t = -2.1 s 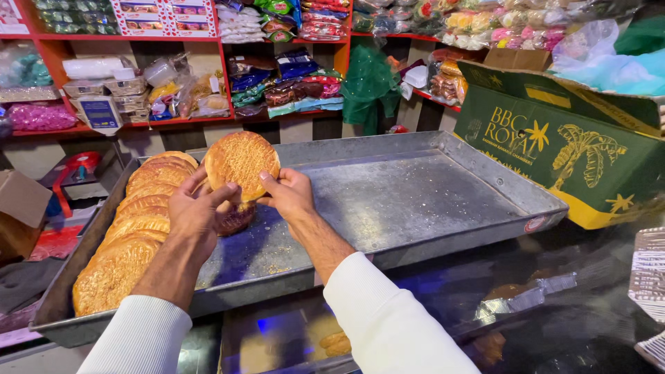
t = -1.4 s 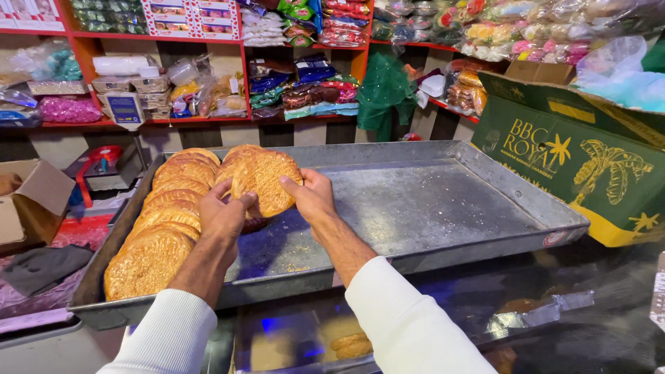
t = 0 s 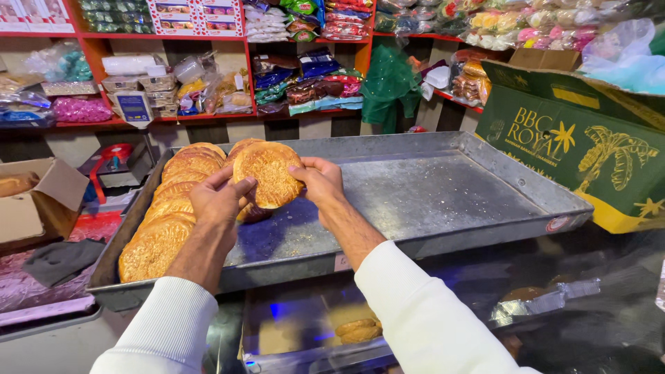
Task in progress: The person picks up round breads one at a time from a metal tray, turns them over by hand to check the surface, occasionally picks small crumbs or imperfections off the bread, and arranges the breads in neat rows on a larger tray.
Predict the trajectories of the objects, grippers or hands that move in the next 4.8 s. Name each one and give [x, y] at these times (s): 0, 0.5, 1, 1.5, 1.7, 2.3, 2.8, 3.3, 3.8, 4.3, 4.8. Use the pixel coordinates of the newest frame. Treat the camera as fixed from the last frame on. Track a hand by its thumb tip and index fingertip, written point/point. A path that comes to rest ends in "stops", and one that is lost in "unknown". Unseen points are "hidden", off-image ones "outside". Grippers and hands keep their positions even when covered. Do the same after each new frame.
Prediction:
round golden sesame bread: [268, 175] [273, 161] [272, 179] [271, 219] [269, 226] [210, 287] outside outside hidden hidden hidden
left hand: [255, 179]/[238, 165] [256, 166]/[238, 150] [258, 187]/[234, 168] [253, 220]/[228, 195] [254, 241]/[219, 208] [190, 314]/[138, 280] outside unknown
right hand: [289, 167]/[295, 162] [300, 156]/[304, 148] [302, 178]/[309, 171] [298, 211]/[298, 194] [299, 221]/[296, 204] [252, 277]/[242, 234] outside/[41, 306] outside unknown

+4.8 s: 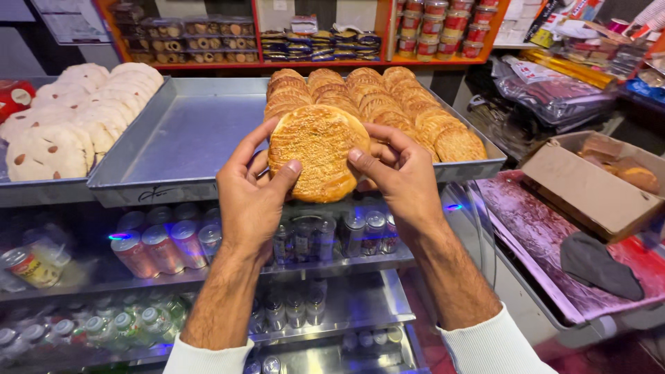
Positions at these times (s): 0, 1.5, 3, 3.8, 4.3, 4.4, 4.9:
round golden sesame bread: [318, 153] [298, 140] [291, 143] stops
left hand: [300, 163]/[277, 121] [275, 146]/[274, 139] [271, 129]/[266, 126] [277, 126]/[274, 122] [278, 126]/[275, 123] [278, 126]/[274, 122] [278, 123]/[265, 118]
right hand: [351, 154]/[357, 130] [315, 127]/[316, 117] [296, 155]/[303, 157] [286, 166]/[297, 157] [286, 167]/[294, 156] [287, 167]/[293, 155] [288, 167]/[293, 149]

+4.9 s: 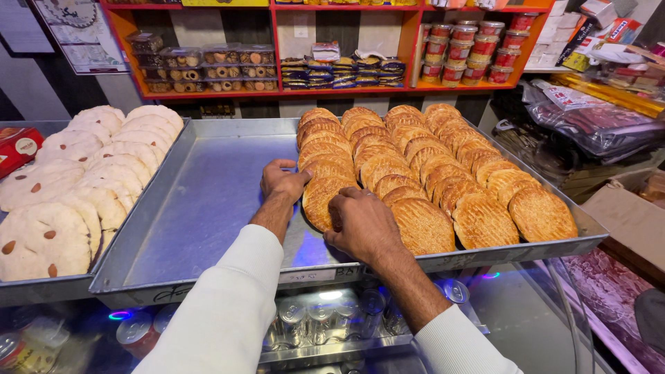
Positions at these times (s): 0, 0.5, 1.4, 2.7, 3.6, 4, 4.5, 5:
round golden sesame bread: [328, 202] [329, 202] [333, 200] [334, 200] [334, 202] [334, 201] [346, 212] [346, 212]
left hand: [311, 173]/[295, 166] [313, 172]/[299, 166] [316, 144]/[302, 154] [312, 168]/[301, 171] [321, 193]/[304, 184] [309, 187]/[306, 185] [308, 187]/[301, 183] [327, 222]/[322, 204]
right hand: [328, 233]/[332, 209] [329, 234]/[333, 209] [328, 231]/[341, 222] [331, 229]/[341, 219] [332, 231]/[344, 220] [334, 217]/[345, 210] [351, 189]/[352, 192] [382, 230]/[379, 234]

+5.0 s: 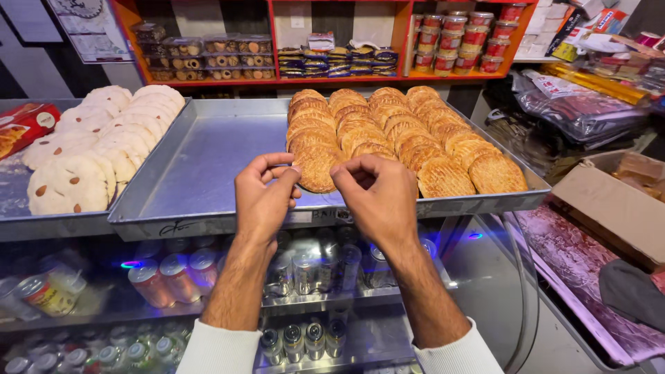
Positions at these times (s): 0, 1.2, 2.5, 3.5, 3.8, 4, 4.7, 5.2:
left hand: [296, 170]/[294, 158] [299, 268]/[294, 308] unknown
right hand: [336, 171]/[335, 175] [417, 286]/[411, 318] unknown

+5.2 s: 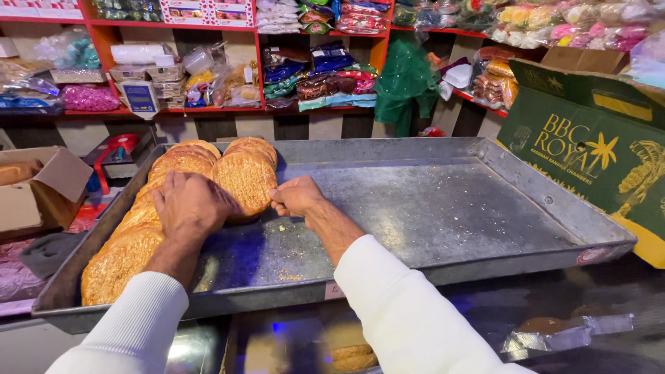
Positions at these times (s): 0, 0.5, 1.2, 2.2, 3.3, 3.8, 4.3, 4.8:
round golden sesame bread: [244, 183] [248, 144] [248, 153] [254, 162] [257, 156] [246, 155] [250, 147] [242, 170]
left hand: [228, 199]/[211, 188] [241, 172]/[212, 127] [239, 170]/[218, 128] [247, 170]/[231, 150] [243, 163]/[224, 141] [235, 163]/[212, 139] [233, 159]/[207, 129] [218, 183]/[192, 147]
right hand: [271, 192]/[273, 196] [276, 168]/[274, 172] [273, 153]/[284, 132] [273, 160]/[279, 148] [280, 156]/[289, 142] [276, 155]/[283, 133] [283, 147]/[291, 122] [281, 169]/[285, 139]

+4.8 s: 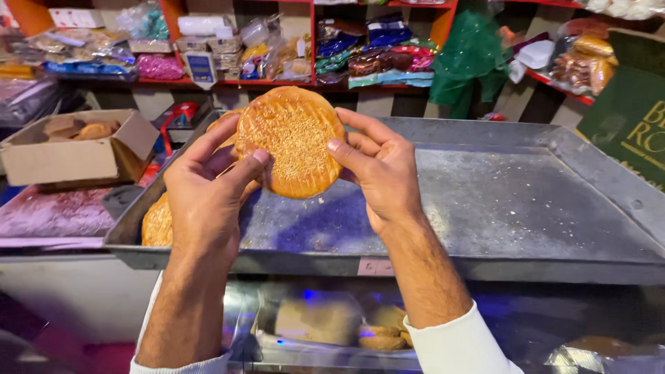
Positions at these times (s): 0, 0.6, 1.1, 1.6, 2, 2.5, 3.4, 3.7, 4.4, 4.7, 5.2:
round golden sesame bread: [290, 141] [174, 189] outside outside hidden hidden hidden hidden outside outside outside
left hand: [266, 153]/[244, 116] [147, 210]/[107, 163] outside outside unknown
right hand: [328, 145]/[335, 114] [218, 174]/[216, 139] outside outside unknown

